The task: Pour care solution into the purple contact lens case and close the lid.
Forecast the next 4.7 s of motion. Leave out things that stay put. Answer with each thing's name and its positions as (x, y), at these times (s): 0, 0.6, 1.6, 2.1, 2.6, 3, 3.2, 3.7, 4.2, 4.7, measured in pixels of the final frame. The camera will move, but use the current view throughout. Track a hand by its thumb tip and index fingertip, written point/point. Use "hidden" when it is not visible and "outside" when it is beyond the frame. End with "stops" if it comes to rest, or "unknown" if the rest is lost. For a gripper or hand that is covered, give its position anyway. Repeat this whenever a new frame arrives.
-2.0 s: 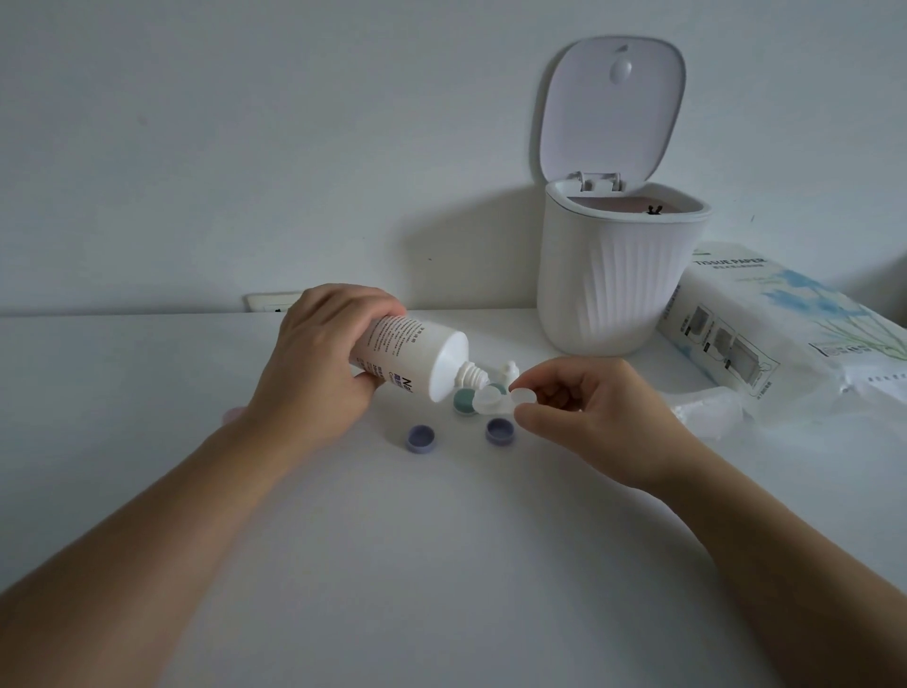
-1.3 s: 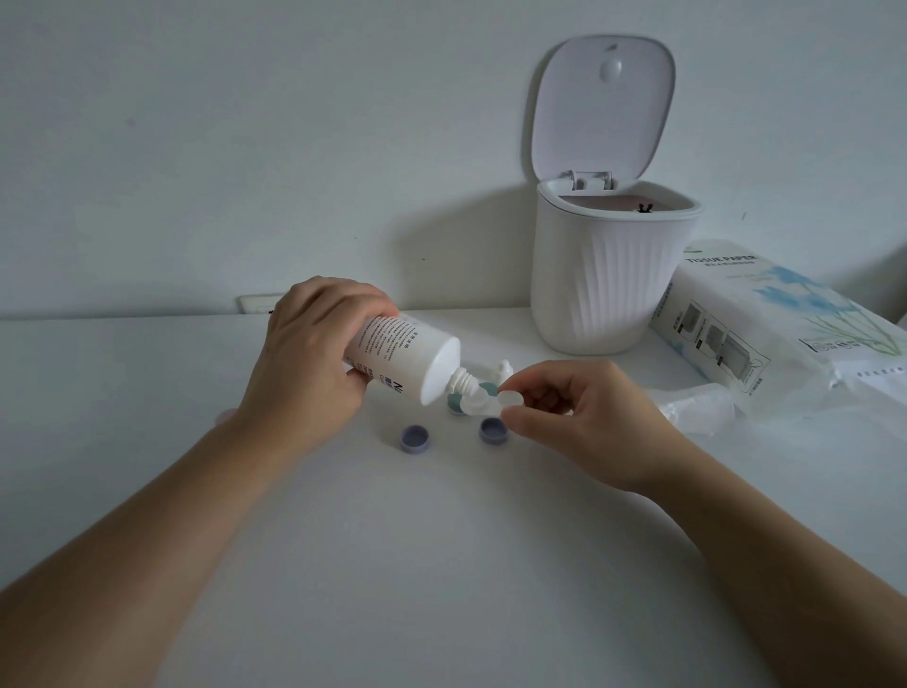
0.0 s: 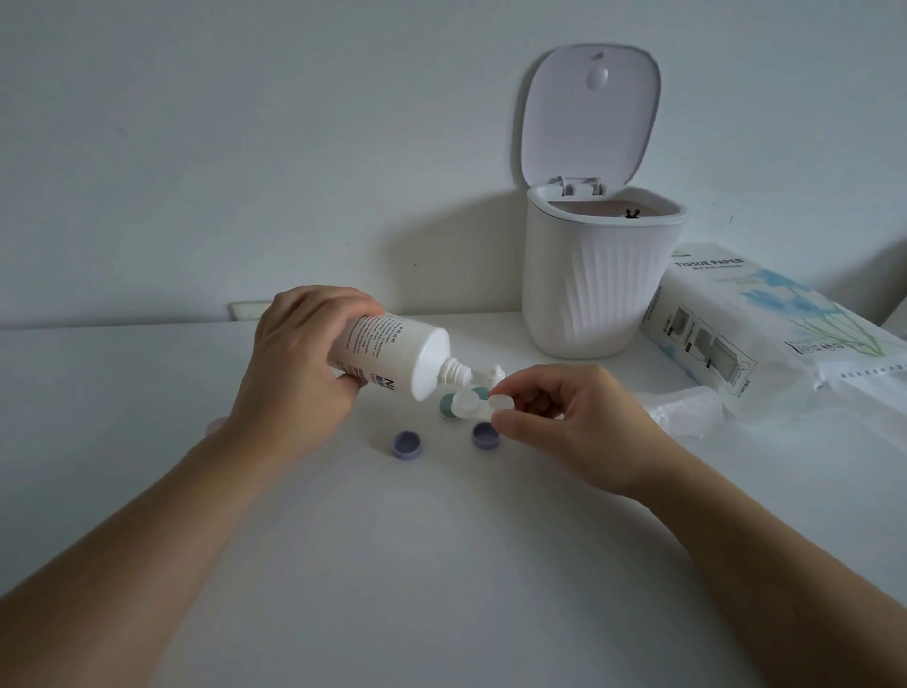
white contact lens solution bottle: (385, 352) (355, 313) (338, 312) stops
white base of the purple lens case: (482, 407) (487, 403) (486, 403) (475, 411) (465, 414) stops
purple lens case cap: (486, 437) (486, 437) (486, 437) (486, 437) (486, 437) (484, 434) (491, 429) (487, 419) (482, 408) (481, 416)
left hand: (359, 373)/(375, 314) (374, 359)/(339, 295) (353, 320)/(292, 270) (459, 434)/(458, 387) (458, 426)/(457, 405) (446, 426)/(447, 409) (444, 424)/(446, 408) (448, 427)/(449, 414) (453, 428)/(451, 405) (454, 430)/(456, 410)
right hand: (495, 417)/(492, 404) (501, 411)/(492, 401) (500, 409)/(491, 398) (491, 423)/(480, 401) (492, 418)/(488, 394) (469, 441)/(487, 425) (477, 438)/(487, 435) (516, 377)/(502, 366) (482, 419)/(472, 393) (481, 424)/(464, 404)

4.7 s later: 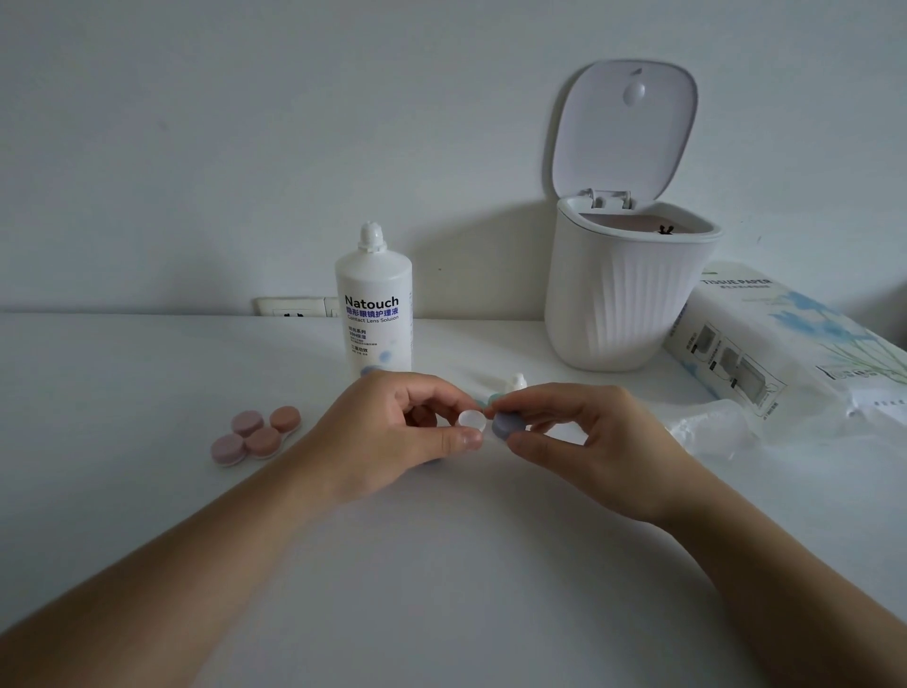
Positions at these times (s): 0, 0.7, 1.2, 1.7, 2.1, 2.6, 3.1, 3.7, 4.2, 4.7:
purple lens case cap: (431, 456) (431, 456) (431, 456) (431, 456) (431, 456) (431, 456) (431, 456) (457, 432) (478, 412) (482, 419)
left hand: (480, 436)/(482, 416) (483, 431)/(483, 412) (484, 430)/(480, 411) (482, 432)/(479, 416) (482, 431)/(479, 415) (480, 430)/(479, 416) (460, 466)/(458, 407) (445, 383)/(457, 381) (490, 427)/(472, 400) (488, 432)/(484, 408)
right hand: (506, 432)/(491, 412) (496, 450)/(495, 396) (508, 440)/(497, 407) (493, 451)/(508, 415) (494, 448)/(497, 402) (501, 440)/(496, 418) (508, 437)/(508, 422) (509, 441)/(507, 421) stops

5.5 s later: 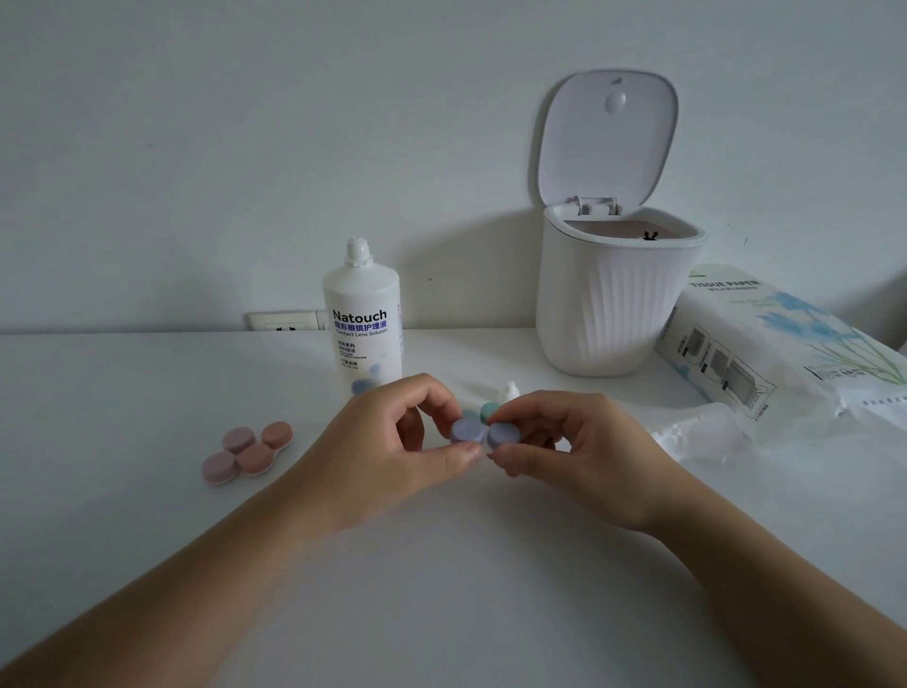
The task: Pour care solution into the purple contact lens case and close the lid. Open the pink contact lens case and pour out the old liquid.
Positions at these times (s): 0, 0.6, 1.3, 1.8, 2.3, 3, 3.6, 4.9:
white base of the purple lens case: (485, 437) (485, 440) (484, 442) (485, 446) (484, 445) (482, 453) (476, 463) (479, 448)
purple lens case cap: (503, 434) (503, 435) (501, 437) (502, 439) (501, 438) (499, 446) (492, 455) (494, 442)
purple lens case cap: (468, 430) (468, 434) (467, 436) (468, 443) (467, 439) (463, 450) (460, 458) (467, 440)
left hand: (475, 449)/(458, 423) (472, 457)/(490, 406) (475, 454)/(474, 434) (474, 463)/(475, 443) (479, 457)/(460, 439) (476, 467)/(480, 435) (474, 476)/(467, 448) (297, 464)/(273, 458)
right hand: (497, 454)/(490, 427) (498, 456)/(491, 431) (496, 457)/(489, 429) (497, 463)/(487, 432) (496, 459)/(489, 431) (495, 468)/(485, 442) (484, 470)/(486, 452) (484, 453)/(504, 447)

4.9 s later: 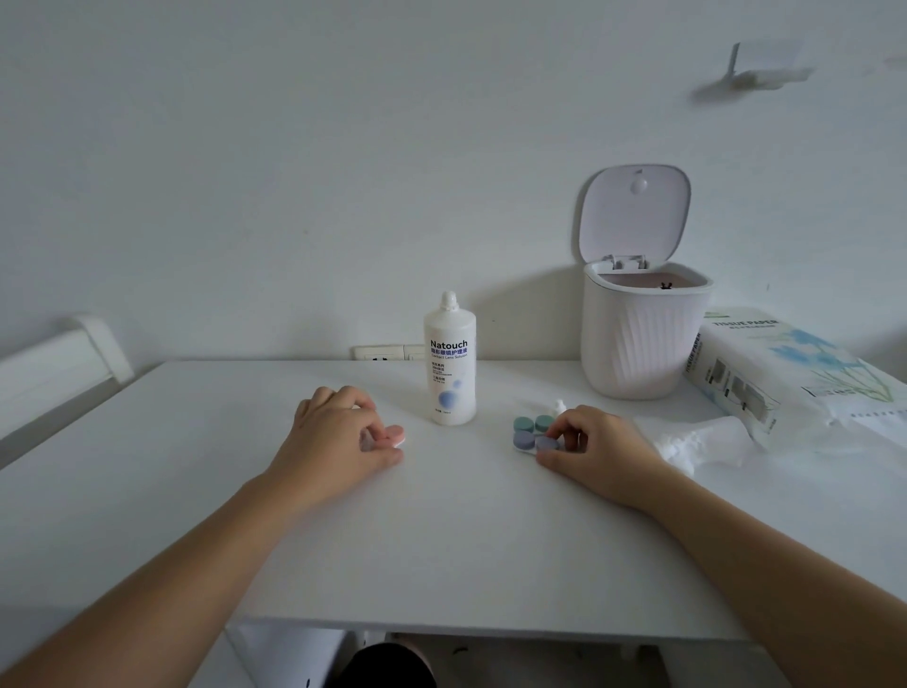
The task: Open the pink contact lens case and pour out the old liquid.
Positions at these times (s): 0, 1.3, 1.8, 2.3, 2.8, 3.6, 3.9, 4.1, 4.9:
white base of the pink lens case: (387, 444) (522, 481) stops
coral pink lens case cap: (394, 434) (535, 475) (533, 475) (538, 482) (540, 483) (539, 481) (539, 481) (540, 480) (571, 451)
coral pink lens case cap: (378, 444) (511, 476) stops
left hand: (400, 452)/(383, 447) (520, 497)/(515, 478) (521, 498)/(518, 482) (525, 508)/(519, 485) (526, 499)/(520, 484) stops
right hand: (538, 450)/(554, 447) (532, 483)/(541, 475) (521, 487)/(537, 481) (530, 490)/(525, 468) (539, 491)/(529, 483) (538, 490)/(525, 477) (539, 490)/(524, 479) (530, 496)/(529, 477) (561, 459)/(575, 454)

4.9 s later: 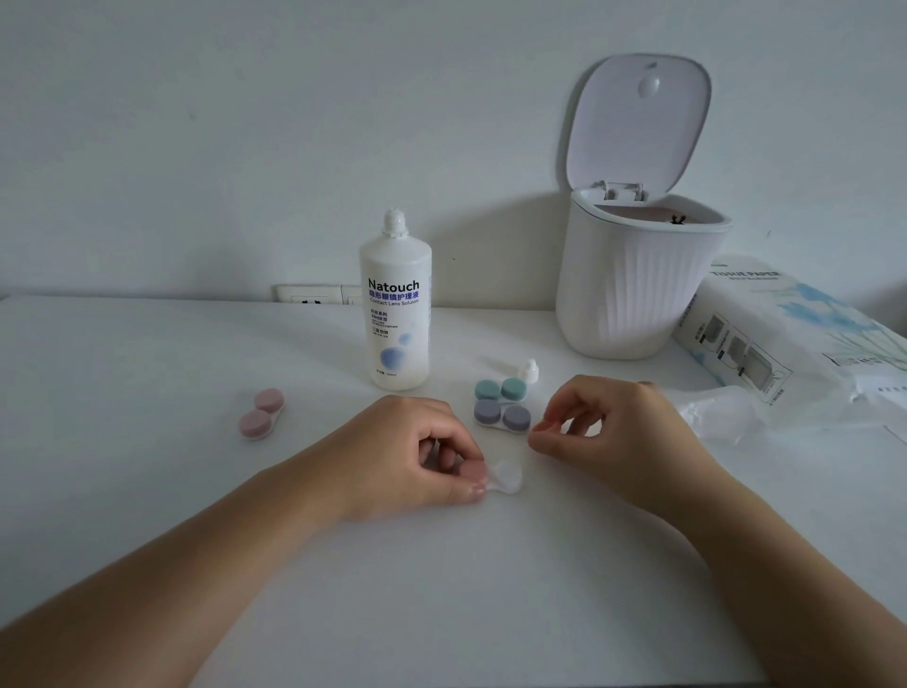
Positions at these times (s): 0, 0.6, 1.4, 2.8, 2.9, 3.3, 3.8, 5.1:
coral pink lens case cap: (472, 470) (473, 467) (473, 467) (474, 472) (474, 474) (474, 472) (474, 470) (436, 433)
left hand: (486, 493)/(485, 471) (485, 491)/(482, 467) (482, 476)/(483, 471) (500, 488)/(497, 440) (494, 486)/(500, 438) (491, 481)/(500, 430) (485, 493)/(509, 436) (471, 478)/(470, 436)
right hand: (534, 437)/(552, 431) (540, 417)/(536, 400) (503, 485)/(513, 472) (504, 487)/(508, 472) (502, 489)/(505, 470) (505, 487)/(507, 471) (505, 487)/(510, 472) (507, 481)/(507, 464)

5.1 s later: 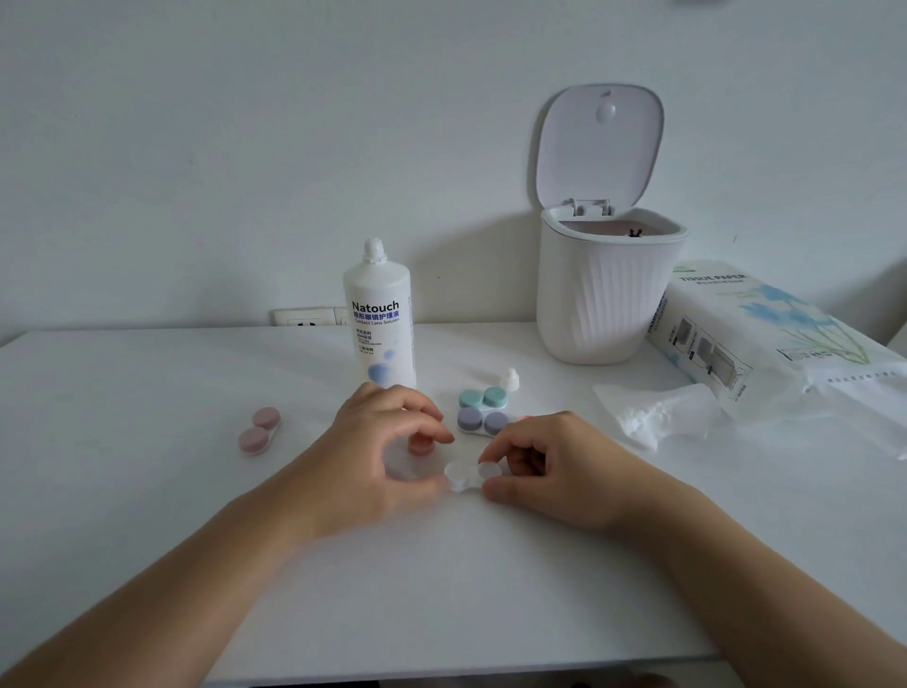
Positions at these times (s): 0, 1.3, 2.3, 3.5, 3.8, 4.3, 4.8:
white base of the pink lens case: (472, 474) (464, 440) (557, 216) (614, 205) (617, 206) (600, 211) (571, 234)
white tissue: (656, 413) (633, 407) (645, 389) (656, 387) (655, 388) (653, 389) (647, 390)
left hand: (451, 481)/(451, 442) (457, 456)/(457, 434) (555, 216)/(545, 227) (618, 178)/(627, 197) (620, 183)/(634, 189) (608, 196)/(612, 198) (573, 242)/(557, 237)
right hand: (486, 482)/(487, 467) (630, 399)/(635, 405) (642, 363)/(635, 377) stops

